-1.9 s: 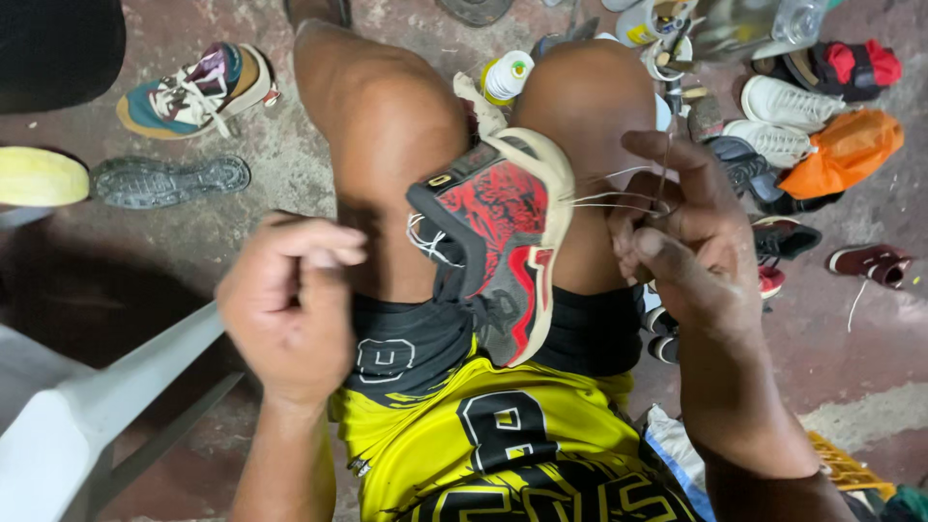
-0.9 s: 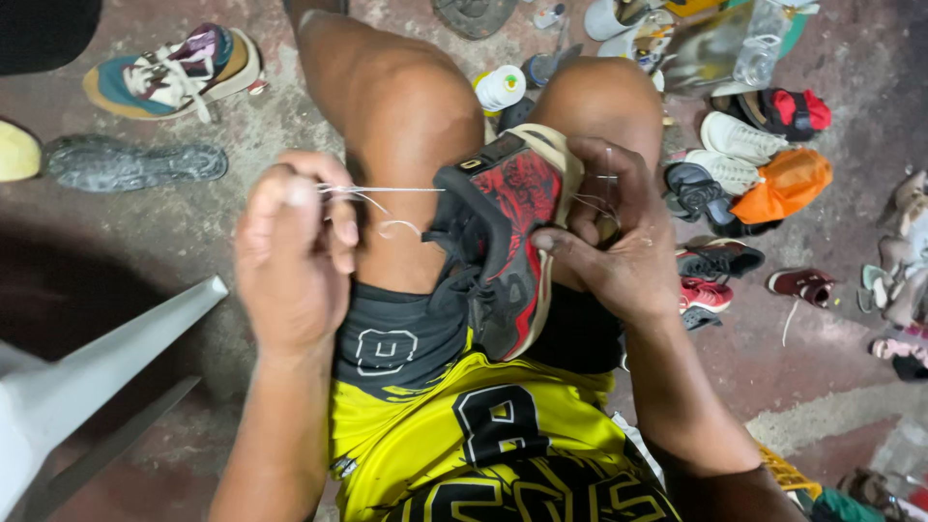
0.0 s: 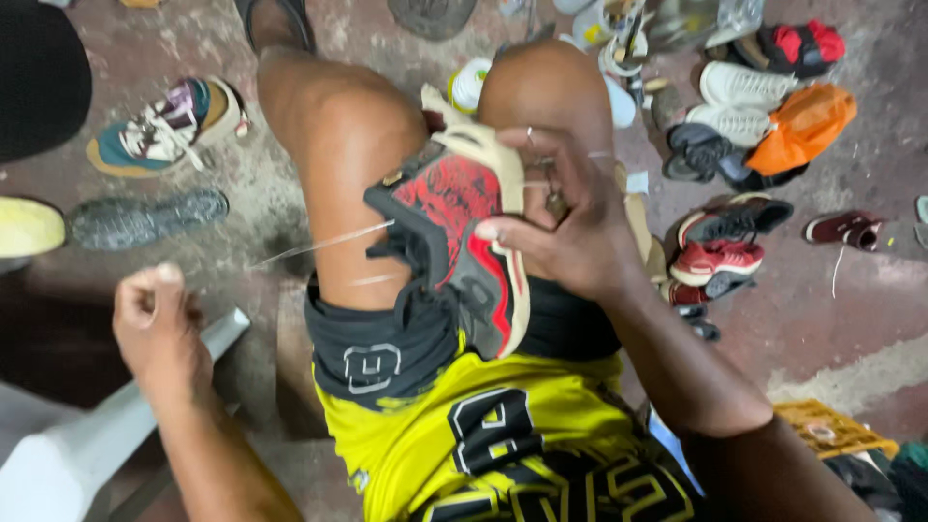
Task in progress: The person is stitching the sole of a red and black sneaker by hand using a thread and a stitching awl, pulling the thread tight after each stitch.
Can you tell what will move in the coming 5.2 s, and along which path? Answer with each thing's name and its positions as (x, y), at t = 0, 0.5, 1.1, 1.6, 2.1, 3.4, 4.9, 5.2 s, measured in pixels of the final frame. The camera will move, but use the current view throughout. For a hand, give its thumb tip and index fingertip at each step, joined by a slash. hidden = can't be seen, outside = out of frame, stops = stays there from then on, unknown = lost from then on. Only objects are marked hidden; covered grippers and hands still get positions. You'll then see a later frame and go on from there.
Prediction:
red and black sneaker: (457, 235) (489, 213) (469, 210) (467, 212) (463, 209) (470, 217) (476, 207) (471, 202)
stitching awl: (551, 196) (577, 199) (560, 199) (600, 210) (646, 176) (536, 157) (546, 184) (538, 181)
white stitching thread: (322, 244) (359, 211) (581, 158) (579, 156) (556, 189) hidden (574, 149) (574, 149)
left hand: (163, 261)/(157, 284) (440, 219)/(440, 197) (412, 241)/(405, 254) (405, 217)/(398, 241) (330, 224)/(339, 263) (431, 249)/(400, 272) (465, 227)/(475, 217) (468, 227)/(478, 217)
right hand: (487, 225)/(516, 135) (503, 219)/(533, 120) (495, 227)/(517, 126) (566, 267)/(588, 130) (599, 177)/(608, 184) (470, 144)/(503, 165) (568, 208)/(546, 176) (566, 206)/(545, 173)

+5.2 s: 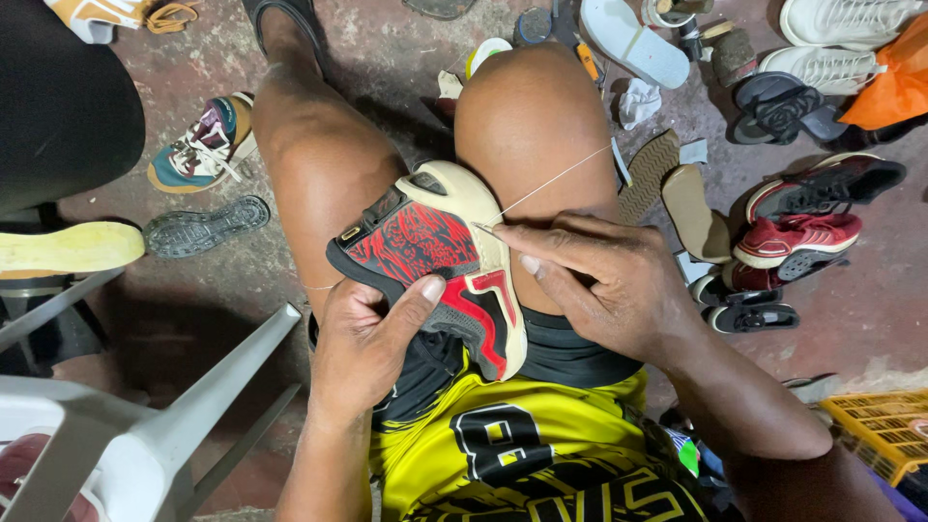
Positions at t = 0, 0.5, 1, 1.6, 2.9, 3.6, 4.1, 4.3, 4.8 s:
red and black sneaker: (435, 261) (429, 261) (420, 265) (393, 238) (359, 260) (409, 240) (412, 269) (409, 273) (402, 273)
stitching awl: (500, 235) (489, 218) (449, 215) hidden (488, 148) hidden hidden hidden (504, 189)
white stitching thread: (551, 180) (551, 180) (551, 180) hidden hidden (271, 262) (289, 292) (289, 297) (488, 182)
left hand: (436, 285)/(448, 270) (435, 283)/(445, 267) (430, 281)/(439, 266) (319, 287)/(327, 269) (345, 259)/(372, 254) (377, 250)/(406, 221) (380, 271)/(405, 246) (372, 276)/(402, 251) (336, 295)/(345, 277)
right hand: (534, 258)/(507, 226) (549, 264)/(510, 217) (507, 239)/(461, 214) (485, 245)/(476, 206) (539, 198)/(541, 183) (493, 231)/(493, 207) (454, 247)/(480, 219) (448, 243)/(510, 215) (492, 211)/(586, 182)

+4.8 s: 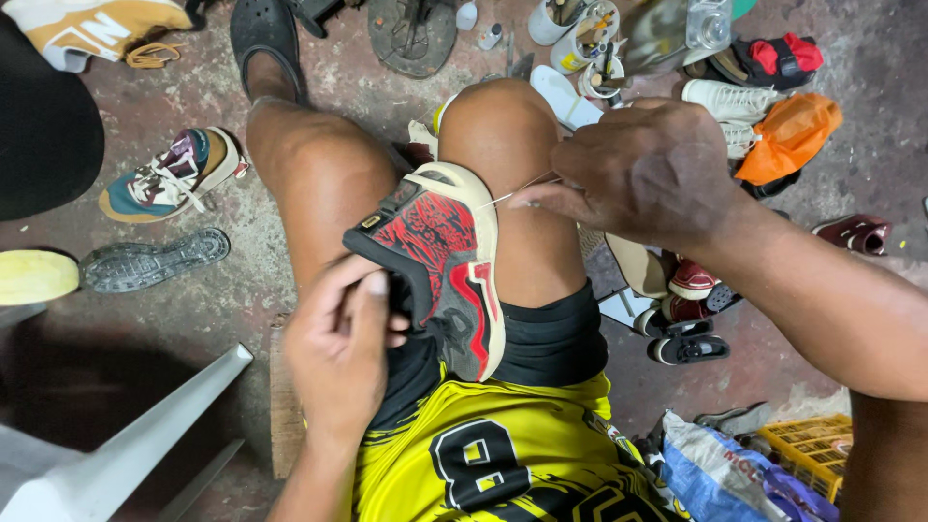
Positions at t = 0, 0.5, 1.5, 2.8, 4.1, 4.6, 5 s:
red and black sneaker: (438, 261) (456, 260) (480, 252) (477, 241) (471, 265) (502, 281) (494, 261)
stitching awl: (529, 187) (505, 207) (523, 201) (509, 206) (572, 209) (558, 198) (571, 199)
white stitching thread: (500, 199) (501, 197) (512, 196) (498, 203) (510, 198) (502, 180) (506, 187)
left hand: (378, 280)/(387, 264) (460, 256)/(439, 223) (474, 235)/(461, 183) (450, 225)/(454, 180) (421, 219)/(415, 176) (501, 207)/(487, 181) (485, 200)/(471, 197)
right hand: (520, 204)/(594, 181) (511, 227)/(570, 192) (550, 213)/(574, 207) (527, 214)/(548, 210) (522, 242)/(508, 194) (511, 239)/(492, 169) (532, 243)/(511, 170)

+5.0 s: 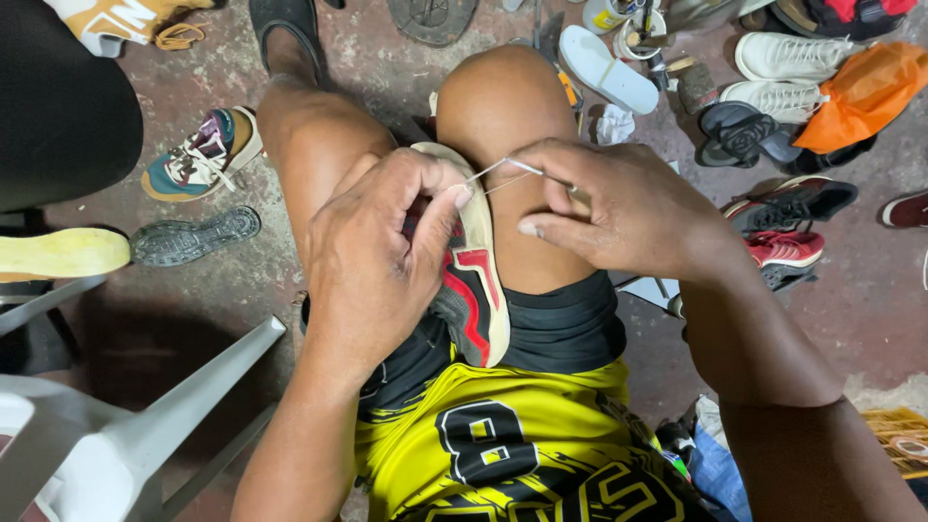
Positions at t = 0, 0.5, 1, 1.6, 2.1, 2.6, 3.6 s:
red and black sneaker: (464, 254) (463, 260) (463, 260) (463, 260) (480, 263) (461, 231) (458, 234)
stitching awl: (563, 184) (508, 198) (505, 193) (558, 183) (492, 232) hidden hidden
white stitching thread: (490, 171) (455, 195) (468, 193) (436, 194) (457, 237) (512, 131) (515, 194)
left hand: (457, 189)/(442, 186) (443, 205)/(441, 136) (423, 195)/(457, 151) (411, 194)/(435, 123) (507, 280)/(477, 121) (507, 276)/(443, 94) (501, 269)/(419, 90)
right hand: (522, 230)/(499, 153) (471, 231)/(483, 210) (499, 238)/(489, 216) (487, 223)/(482, 156) (482, 242)/(485, 224) unknown

